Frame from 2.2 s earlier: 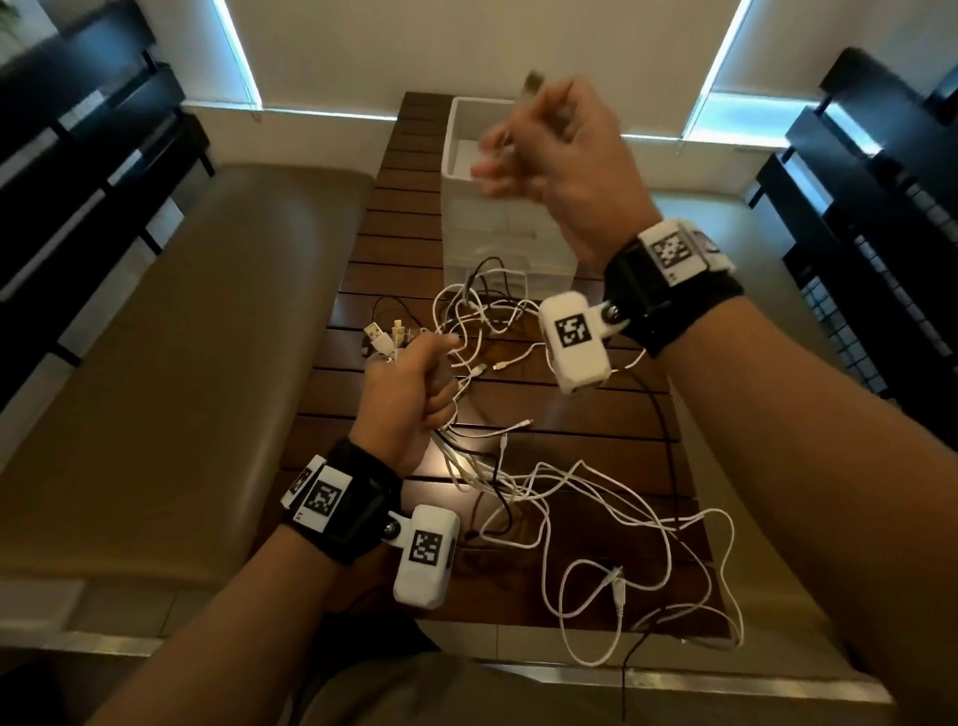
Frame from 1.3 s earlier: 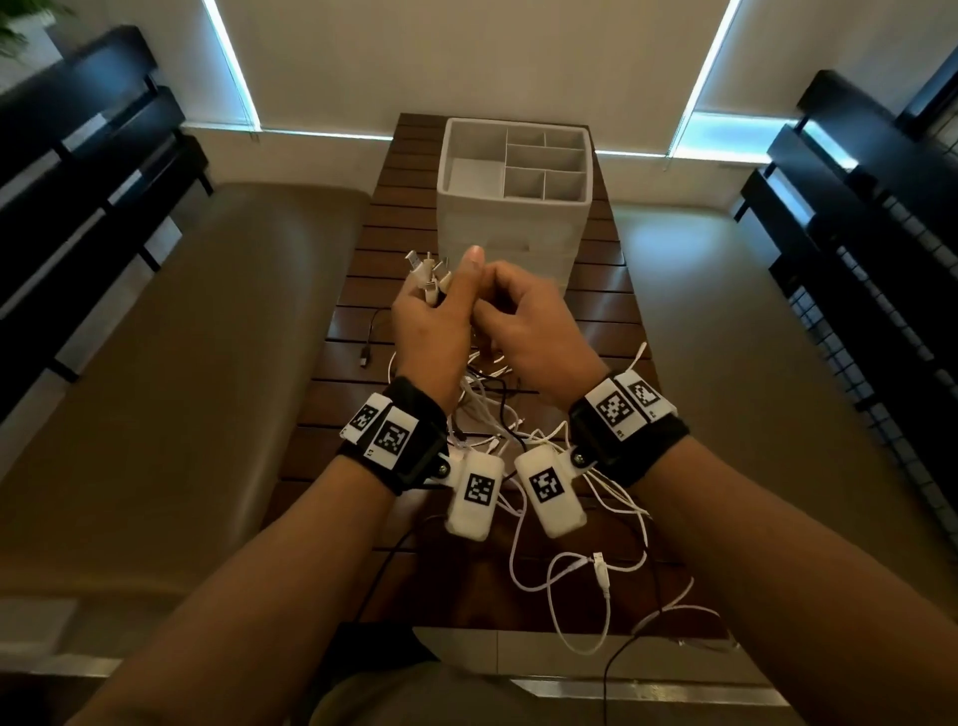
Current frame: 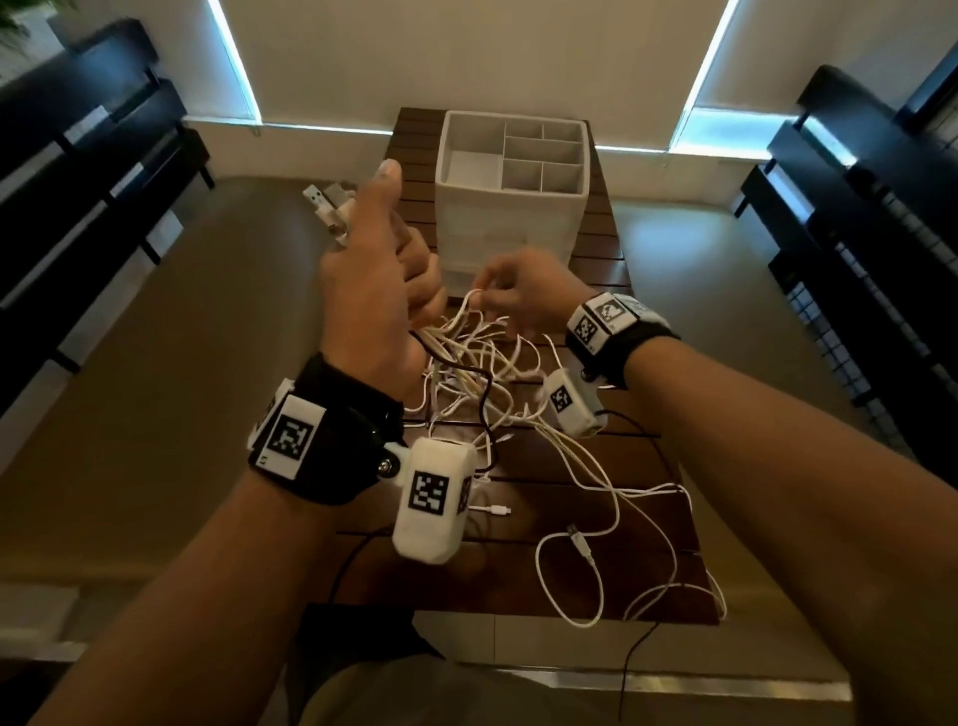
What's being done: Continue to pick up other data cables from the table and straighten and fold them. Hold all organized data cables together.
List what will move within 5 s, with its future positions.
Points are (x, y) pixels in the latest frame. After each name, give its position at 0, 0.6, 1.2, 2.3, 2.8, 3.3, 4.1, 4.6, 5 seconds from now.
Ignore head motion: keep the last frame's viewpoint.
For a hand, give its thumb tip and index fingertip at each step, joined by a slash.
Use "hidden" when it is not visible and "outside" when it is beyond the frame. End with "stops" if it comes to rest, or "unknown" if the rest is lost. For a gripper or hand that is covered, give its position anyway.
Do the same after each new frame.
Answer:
bundle of white and black data cables: (446, 356) (429, 369) (433, 383) (463, 410) (438, 396) (439, 410) (435, 411) (455, 400) (449, 371)
white data cable: (470, 304) (479, 222) (483, 203) (446, 266) (424, 228) (430, 247) (577, 416) hidden hidden
left hand: (401, 177)/(388, 257) (361, 165)/(339, 249) (391, 198)/(350, 271) (480, 278)/(476, 284) (449, 272)/(444, 274) (443, 273)/(441, 277) (429, 280)/(427, 279) (417, 223)/(401, 296) (390, 214)/(402, 297)
right hand: (474, 299)/(477, 299) (504, 177)/(498, 181) (533, 119)/(513, 124) (471, 287)/(443, 268) (520, 374)/(551, 390) (519, 278)/(515, 290) (637, 392)/(652, 401) (553, 317)/(551, 249) (420, 393)/(425, 382)

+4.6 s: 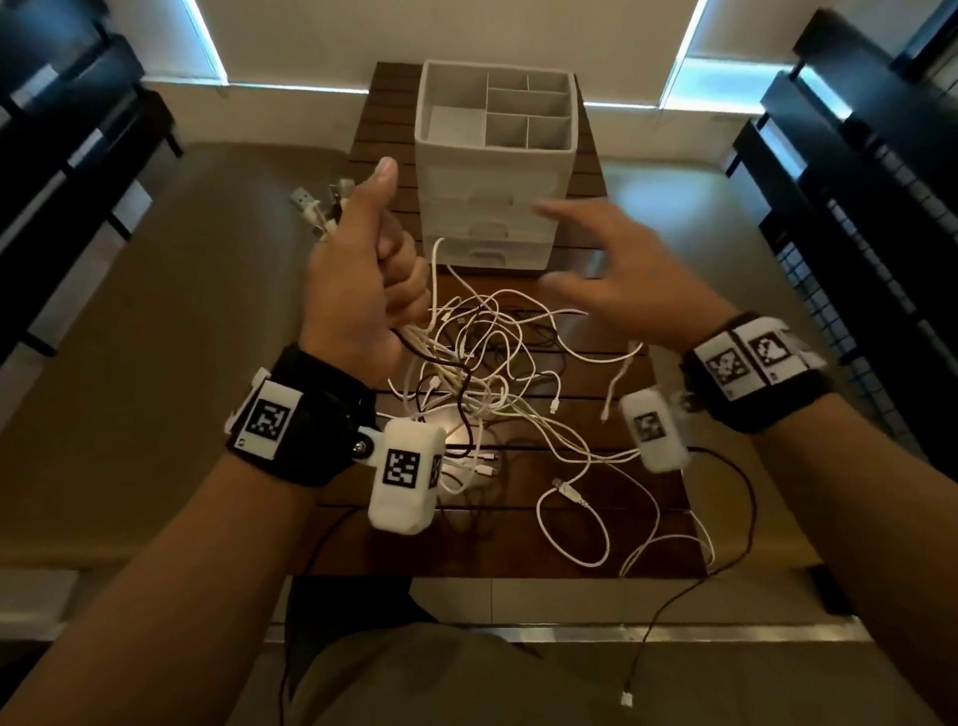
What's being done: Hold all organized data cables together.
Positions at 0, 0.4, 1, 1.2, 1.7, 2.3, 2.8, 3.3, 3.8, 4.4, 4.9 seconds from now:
bundle of white and black data cables: (442, 367) (435, 337) (437, 333) (456, 343) (461, 372) (433, 348) (451, 363) (439, 387) (414, 405) (452, 413) (467, 410)
black data cable: hidden hidden hidden hidden (538, 330) (538, 330) (538, 330) (538, 330) (538, 330) (462, 204) (491, 131)
left hand: (393, 177)/(379, 257) (362, 166)/(379, 257) (372, 198)/(329, 260) (354, 205)/(312, 269) (299, 243)/(259, 301) (395, 231)/(363, 285) (322, 222)/(285, 282) (300, 233)/(263, 296) (352, 263)/(311, 319) (370, 262)/(341, 319) (386, 249)/(404, 286)
right hand: (541, 278)/(538, 206) (406, 362)/(411, 350) (464, 354)/(480, 374) (511, 366)/(528, 380) (610, 405)/(614, 407) (422, 361)/(447, 378) (545, 398)/(556, 414) (555, 449)/(551, 400) (436, 394)/(416, 372) (477, 190)/(459, 190) (532, 18)/(504, 20)

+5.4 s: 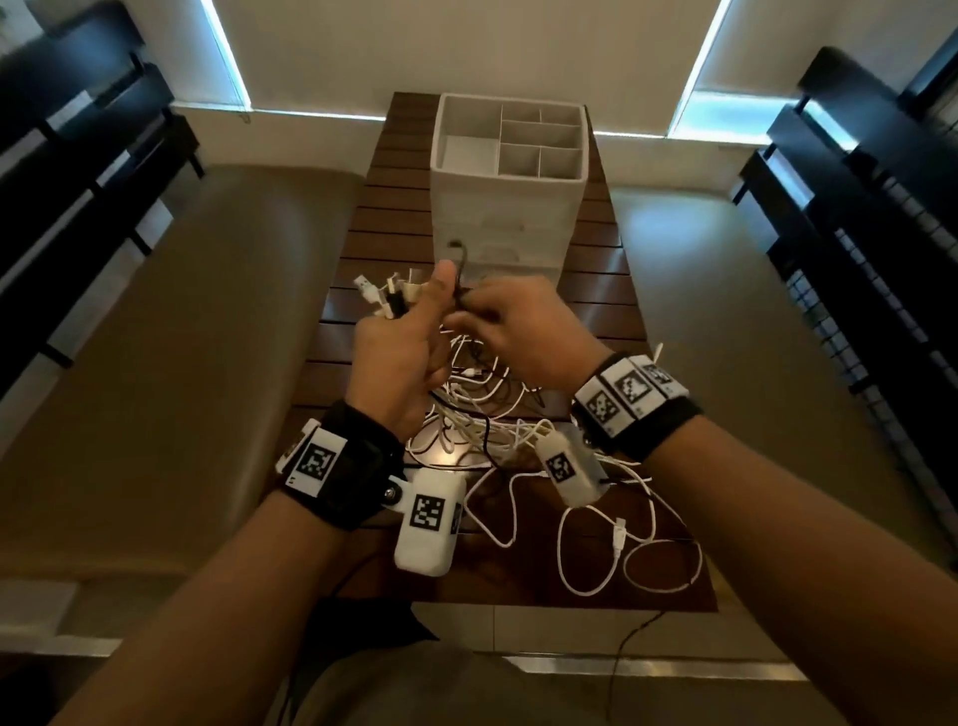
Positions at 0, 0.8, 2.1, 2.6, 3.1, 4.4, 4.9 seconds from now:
bundle of white and black data cables: (472, 431) (480, 452) (482, 430) (486, 433) (500, 433) stops
black data cable: (458, 277) (534, 262) (491, 340) (517, 327) (502, 355) (508, 376) (543, 388)
left hand: (444, 271)/(456, 301) (388, 319)/(404, 332) (484, 280)/(496, 307) (444, 293)/(479, 314) (459, 302)/(473, 318) (445, 296)/(444, 307) (450, 297)/(442, 323)
right hand: (450, 317)/(455, 326) (548, 197)/(539, 216) (519, 266)/(504, 327) (492, 303)/(494, 319) (517, 389)/(522, 388) (539, 413)/(548, 422) (552, 327)/(536, 329)

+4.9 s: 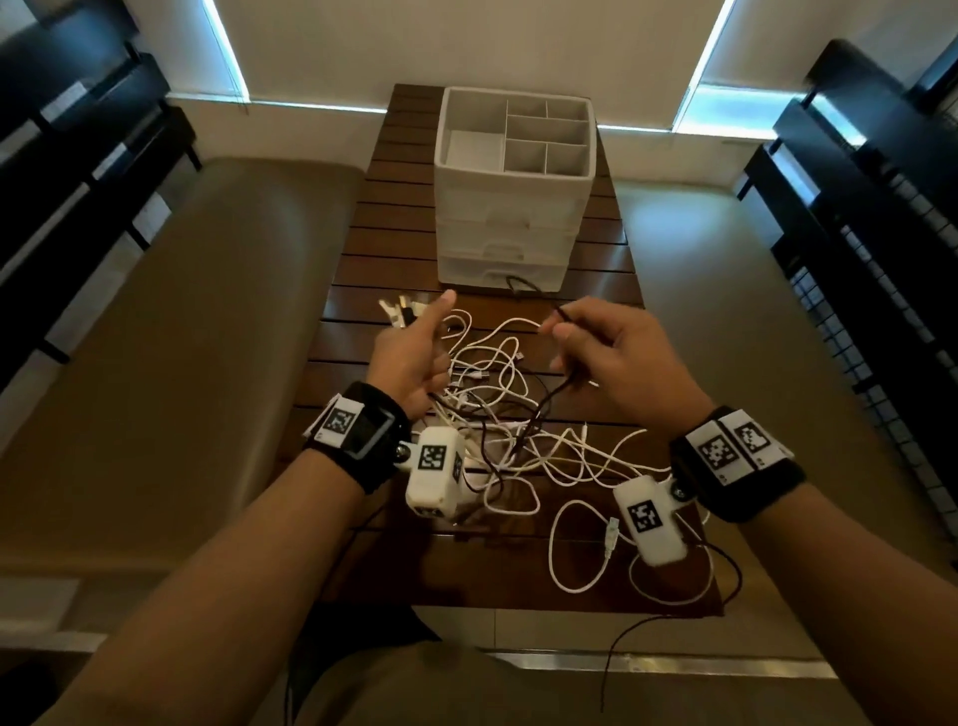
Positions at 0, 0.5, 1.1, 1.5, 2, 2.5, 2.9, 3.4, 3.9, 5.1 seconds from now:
bundle of white and black data cables: (501, 442) (480, 422) (479, 372) (475, 360) (496, 381) (494, 329) (492, 374) (506, 361) (503, 411) (501, 354)
black data cable: (551, 392) (488, 395) hidden hidden hidden hidden hidden hidden hidden hidden
left hand: (456, 298)/(448, 324) (481, 288)/(457, 312) (476, 258)/(462, 300) (427, 229)/(387, 280) (397, 239)/(350, 285) (442, 261)/(404, 293) (538, 319)/(517, 337) (532, 392)/(520, 392) (499, 427)/(465, 438) (506, 363)/(490, 377)
right hand: (561, 330)/(544, 332) (539, 460)/(514, 453) (479, 417)/(472, 366) (491, 391)/(508, 401) (592, 425)/(612, 431) (553, 304)/(574, 322) (516, 371)/(529, 354) (524, 386)/(504, 356) (549, 419)/(518, 385) (503, 390)/(514, 394)

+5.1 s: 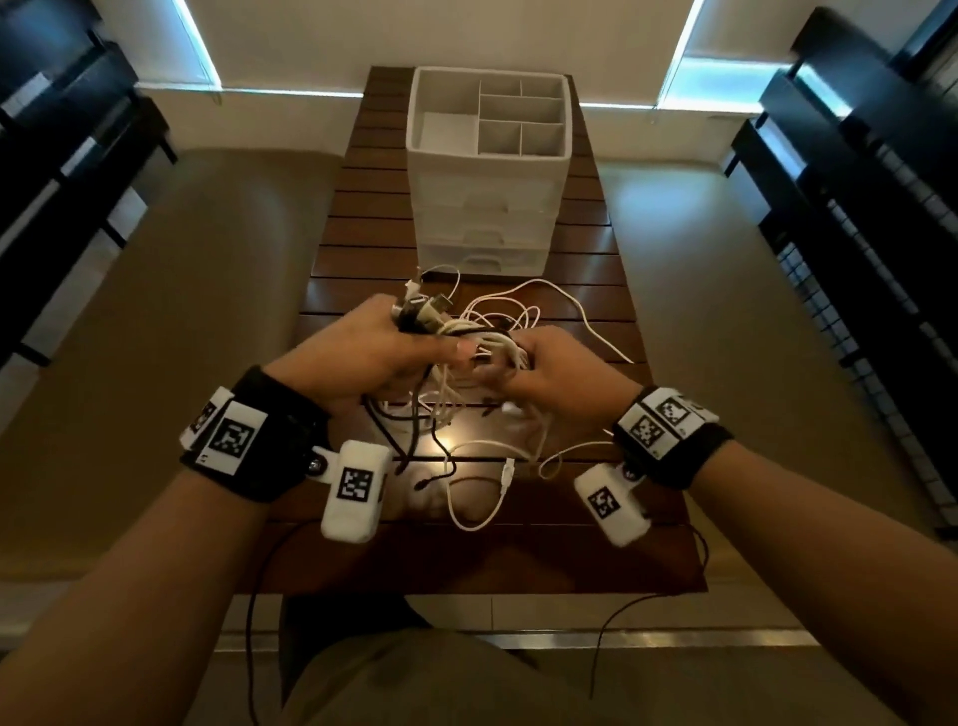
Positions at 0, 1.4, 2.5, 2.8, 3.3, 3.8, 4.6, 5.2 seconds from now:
bundle of white and black data cables: (472, 341) (421, 355) (430, 374) (434, 365) (449, 372) (437, 371) (454, 430) (465, 437)
thin black data cable: hidden hidden hidden (534, 350) (534, 350) (534, 350) (487, 361) (457, 244)
left hand: (473, 350)/(460, 365) (371, 199)/(321, 266) (384, 233)/(336, 300) (312, 200)/(265, 272) (311, 202)/(272, 268) (396, 240)/(359, 299) (400, 300)/(358, 340) (393, 297)/(353, 341)
right hand: (477, 378)/(488, 381) (426, 432)/(417, 296) (425, 387)/(454, 409) (512, 404)/(523, 412) (554, 448)/(575, 423) (432, 387)/(460, 409) (467, 325)/(466, 326) (465, 259)/(463, 256)

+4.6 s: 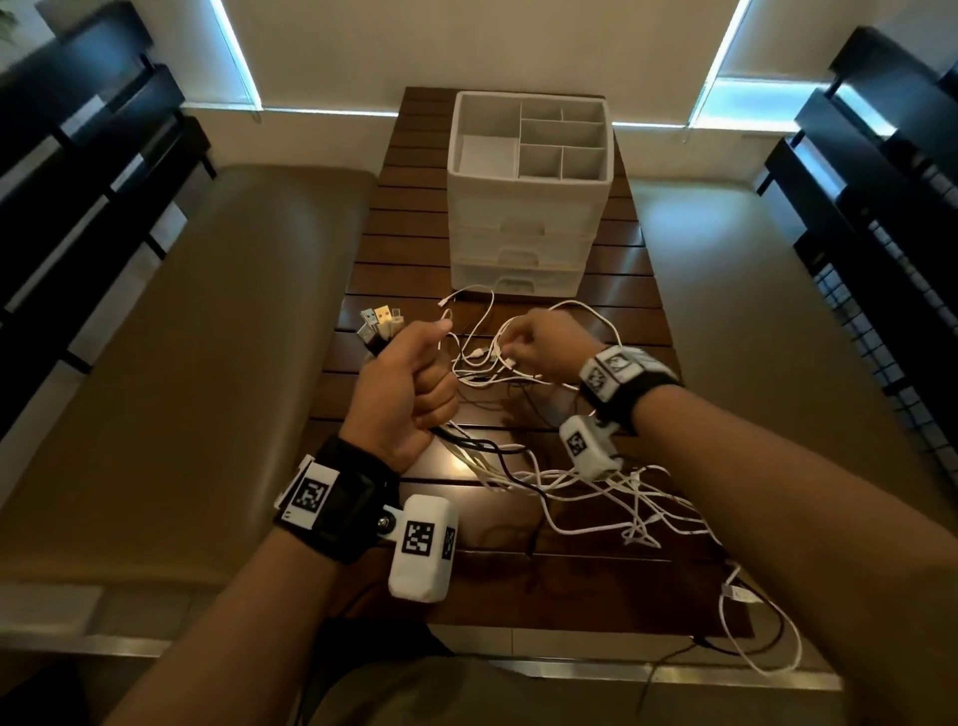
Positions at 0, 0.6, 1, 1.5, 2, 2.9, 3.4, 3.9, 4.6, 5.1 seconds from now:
bundle of white and black data cables: (501, 464) (511, 470) (529, 473) (521, 474) (531, 475) (527, 421) (534, 429) (530, 435) (513, 436) (520, 438)
thin black data cable: (524, 386) (500, 269) (519, 206) (529, 175) (471, 228) (505, 271) (525, 298) (495, 343) (487, 335) (485, 358)
left hand: (448, 329)/(408, 370) (440, 325)/(402, 370) (448, 308)/(446, 349) (444, 307)/(452, 340) (494, 323)/(498, 312) (452, 247)/(490, 261) (435, 282)/(459, 291) (400, 257)/(440, 293) (439, 284)/(464, 323) (475, 292)/(458, 325)
right hand: (504, 349)/(503, 350) (507, 284)/(505, 281) (534, 233)/(531, 241) (546, 213)/(551, 221) (498, 231)/(502, 241) (520, 278)/(525, 289) (580, 279)/(587, 294) (603, 414)/(619, 427) (503, 361)/(491, 359) (514, 392)/(496, 349)

